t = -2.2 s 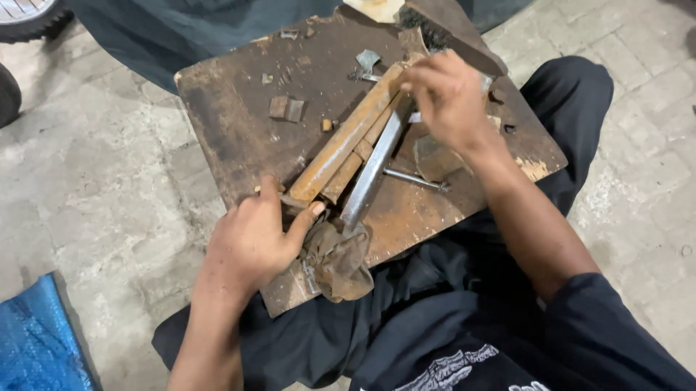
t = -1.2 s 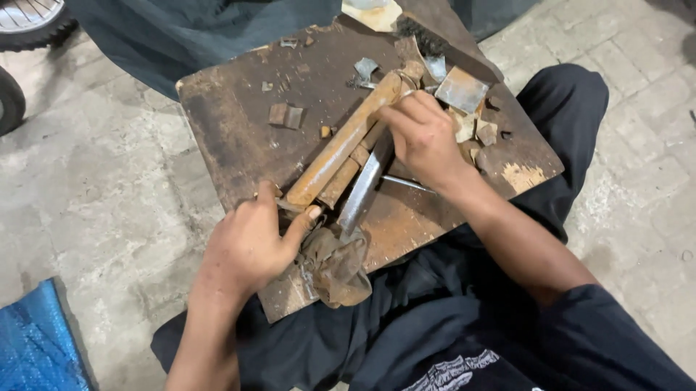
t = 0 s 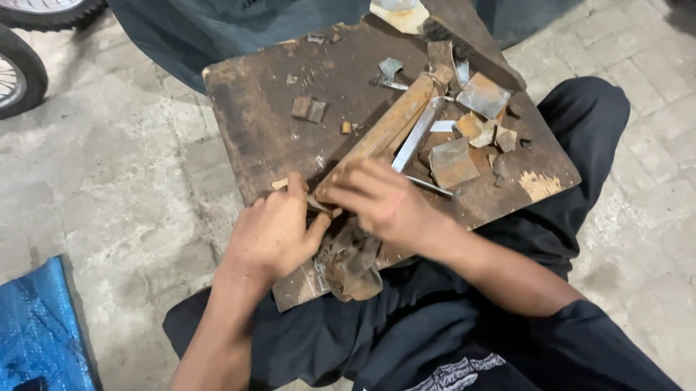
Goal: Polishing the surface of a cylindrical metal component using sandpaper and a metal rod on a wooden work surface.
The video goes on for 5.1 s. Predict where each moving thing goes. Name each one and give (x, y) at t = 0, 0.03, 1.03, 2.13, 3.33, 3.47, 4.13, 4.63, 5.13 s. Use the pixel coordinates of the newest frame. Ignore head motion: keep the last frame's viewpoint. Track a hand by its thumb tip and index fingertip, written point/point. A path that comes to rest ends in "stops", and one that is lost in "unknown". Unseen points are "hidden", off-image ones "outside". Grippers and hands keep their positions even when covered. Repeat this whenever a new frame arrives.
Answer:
small folded brown sandpaper: (329, 188) (337, 179) (355, 161) (345, 174) (345, 176) (332, 187) (349, 164) (345, 166) (333, 183)
left hand: (321, 217)/(297, 198) (323, 218)/(298, 199) (320, 213)/(292, 196) (318, 209)/(288, 193) stops
right hand: (347, 192)/(329, 185) (351, 188)/(331, 182) (367, 166)/(349, 163) (355, 181)/(337, 179) (355, 180)/(341, 180) (346, 190)/(330, 188) (358, 165)/(344, 167) (355, 167)/(345, 171) (341, 184)/(333, 185)

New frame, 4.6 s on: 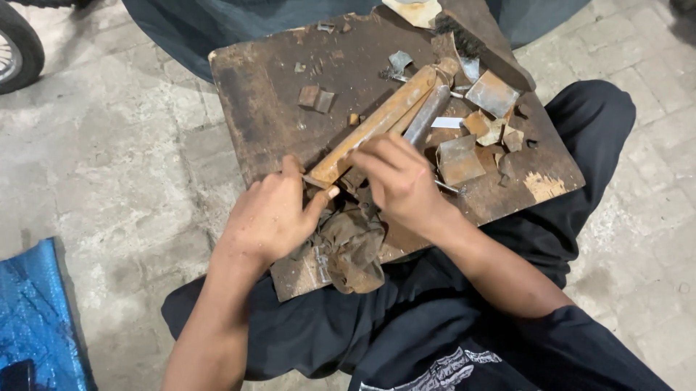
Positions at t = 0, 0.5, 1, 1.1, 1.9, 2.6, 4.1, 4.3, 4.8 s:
small folded brown sandpaper: (351, 155) (339, 171) (342, 166) (352, 158) (330, 175) (335, 186) (334, 186) (323, 185) (330, 188)
left hand: (317, 193)/(291, 178) (319, 195)/(290, 182) (318, 194)/(289, 181) (321, 195)/(290, 184) (320, 199)/(294, 180) (321, 199)/(305, 188) (320, 185)/(302, 187) (320, 191)/(299, 183) (321, 184)/(298, 174)
right hand: (361, 156)/(350, 160) (346, 173)/(338, 174) (351, 168)/(341, 172) (358, 161)/(347, 164) (341, 188)/(328, 182) (348, 197)/(332, 195) (339, 203)/(328, 193) (331, 199)/(320, 194) (336, 203)/(328, 197)

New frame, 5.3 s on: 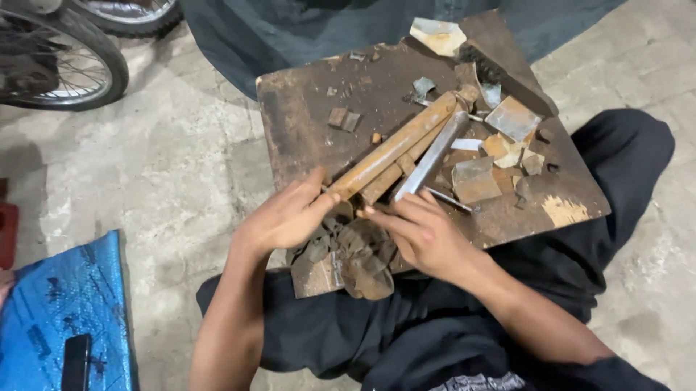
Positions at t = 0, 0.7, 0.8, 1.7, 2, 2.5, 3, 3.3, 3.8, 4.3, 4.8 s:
rusty metal assembly with chrome cylinder: (399, 155) (412, 167) (418, 168) (429, 172) (421, 169) (419, 169) (411, 162) stops
small folded brown sandpaper: (364, 212) (398, 215) (401, 214) (387, 223) (382, 219) (388, 219) (401, 208) (373, 181) (370, 189) (372, 185) (361, 194)
left hand: (331, 194)/(326, 191) (341, 201)/(346, 191) (347, 196)/(346, 190) (370, 220)/(354, 196) (362, 218)/(348, 191) (353, 212)/(344, 190) (344, 208)/(343, 200) (349, 206)/(337, 188) (359, 209)/(342, 196) (357, 208)/(343, 199) (351, 206)/(344, 201)
right hand: (386, 219)/(372, 216) (400, 222)/(398, 212) (404, 220)/(401, 210) (390, 223)/(395, 226) (387, 222)/(391, 223) (391, 220)/(392, 223) (400, 212)/(408, 206) (383, 186)/(377, 182) (379, 190)/(366, 195) (382, 185)/(367, 191) (373, 196)/(356, 200)

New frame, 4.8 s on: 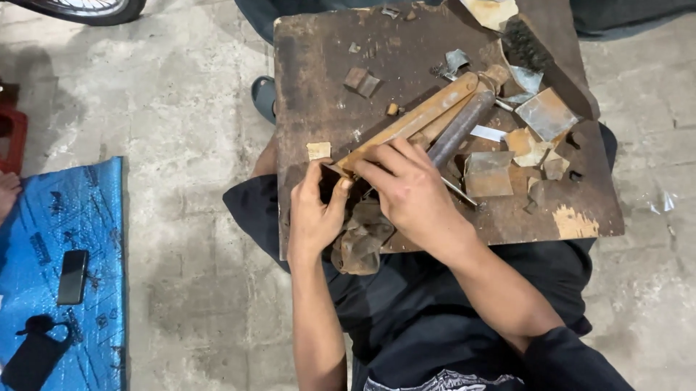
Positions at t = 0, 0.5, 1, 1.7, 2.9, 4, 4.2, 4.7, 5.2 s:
small folded brown sandpaper: (358, 164) (384, 149) (381, 147) (392, 133) (432, 107) (445, 94) (439, 105) (447, 101) (439, 96)
left hand: (346, 175)/(342, 170) (352, 180)/(339, 168) (352, 178)/(340, 168) (347, 179)/(339, 171) (349, 179)/(339, 167) (357, 185)/(335, 168) stops
right hand: (370, 167)/(353, 169) (393, 151)/(379, 155) (383, 150)/(375, 152) (389, 142)/(387, 138) (432, 111)/(426, 111) (452, 92)/(449, 98) (445, 107)/(439, 112) (464, 113)/(446, 111) (458, 106)/(443, 100)

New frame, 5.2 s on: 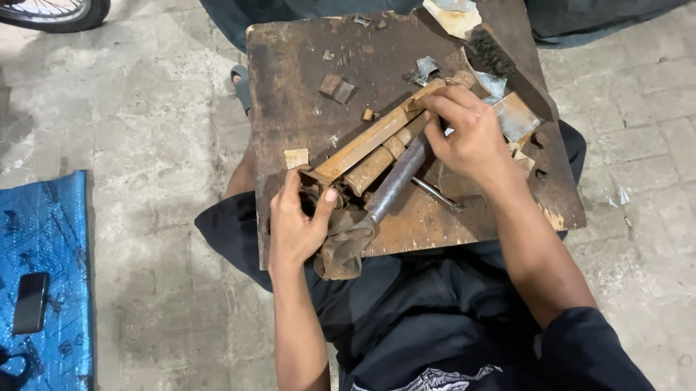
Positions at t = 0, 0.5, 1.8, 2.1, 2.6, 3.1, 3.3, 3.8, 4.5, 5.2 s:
small folded brown sandpaper: (413, 104) (414, 103) (350, 158) (367, 146) (350, 159) (370, 134) (350, 156) (357, 148) (330, 169) (349, 155)
right hand: (431, 113)/(417, 108) (430, 124)/(410, 117) (348, 205)/(345, 172) (360, 176)/(356, 154) (350, 196)/(342, 171) (370, 164)/(366, 144) (349, 184)/(346, 169) (348, 180)/(349, 161) (324, 204)/(329, 176) (344, 177)/(352, 154)

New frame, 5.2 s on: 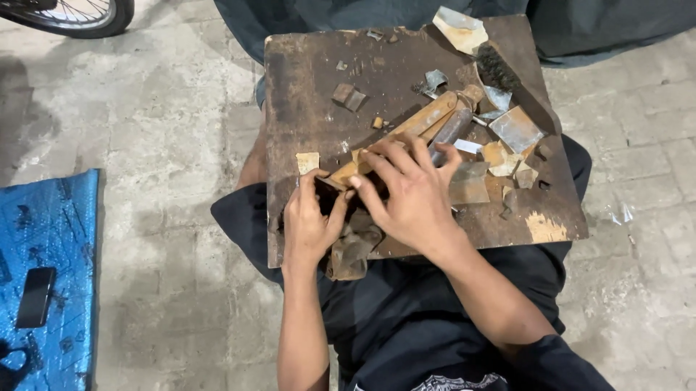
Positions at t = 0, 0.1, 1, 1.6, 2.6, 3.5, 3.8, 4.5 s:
small folded brown sandpaper: (361, 157) (359, 164) (382, 154) (386, 147) (370, 156) (362, 156) (373, 163) (377, 169)
right hand: (356, 178)/(363, 156) (346, 196)/(352, 171) (380, 187)/(376, 164) (386, 170)/(383, 154) (361, 192)/(363, 165) (355, 210)/(354, 188) (358, 204)/(360, 177) (364, 207)/(366, 180)

